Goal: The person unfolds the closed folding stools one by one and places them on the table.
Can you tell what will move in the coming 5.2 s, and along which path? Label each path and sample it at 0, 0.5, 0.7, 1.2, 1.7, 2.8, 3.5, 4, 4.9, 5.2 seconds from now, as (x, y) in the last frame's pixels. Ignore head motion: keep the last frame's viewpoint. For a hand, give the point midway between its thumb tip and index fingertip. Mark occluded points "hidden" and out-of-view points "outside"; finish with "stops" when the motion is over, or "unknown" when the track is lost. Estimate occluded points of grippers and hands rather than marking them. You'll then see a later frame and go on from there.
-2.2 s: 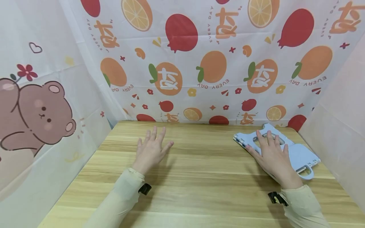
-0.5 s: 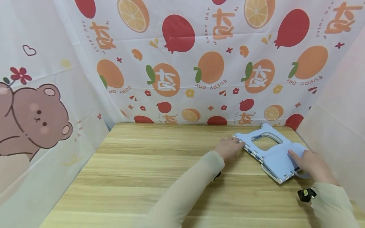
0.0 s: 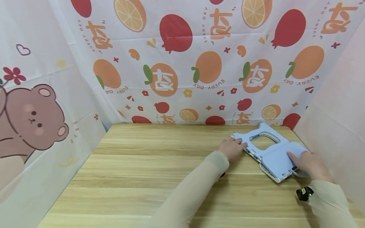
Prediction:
light blue folding stool: (271, 151) (271, 151) (270, 152) (264, 152) (256, 152) (238, 154) (224, 157) (215, 158) (211, 160) (212, 161)
left hand: (235, 149) (235, 148) (235, 149) (229, 150) (221, 152) (201, 157) (188, 161) (179, 164) (180, 170) (182, 173)
right hand: (289, 156) (288, 155) (287, 155) (280, 155) (273, 154) (251, 151) (236, 150) (226, 151) (229, 163) (227, 162)

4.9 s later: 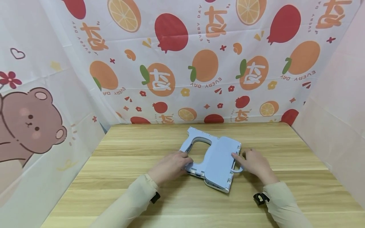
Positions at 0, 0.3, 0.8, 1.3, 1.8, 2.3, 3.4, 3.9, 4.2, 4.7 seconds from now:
light blue folding stool: (210, 158) (211, 158) (212, 158) (216, 147) (216, 140) (212, 138) (210, 137) (208, 137) stops
left hand: (180, 169) (181, 172) (183, 172) (187, 168) (194, 167) (197, 165) (202, 163) (200, 166) (200, 167) (196, 166)
right hand: (228, 161) (226, 160) (228, 157) (230, 135) (227, 119) (215, 116) (205, 155) (201, 157) stops

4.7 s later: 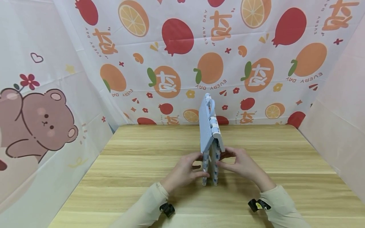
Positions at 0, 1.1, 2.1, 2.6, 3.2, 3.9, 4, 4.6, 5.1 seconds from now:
left hand: (200, 166) (196, 167) (193, 167) (191, 168) (190, 170) (188, 166) (186, 162) (190, 121) (198, 121)
right hand: (207, 158) (215, 158) (220, 158) (222, 159) (224, 160) (227, 156) (231, 152) (223, 123) (211, 123)

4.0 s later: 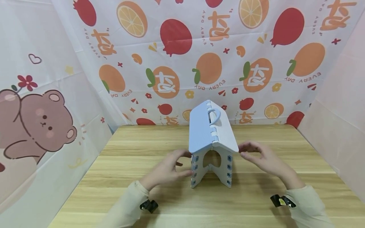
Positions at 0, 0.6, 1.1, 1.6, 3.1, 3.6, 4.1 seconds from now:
left hand: (184, 163) (188, 121) (197, 121) unknown
right hand: (230, 152) (222, 124) (210, 123) (209, 124) (208, 129) unknown

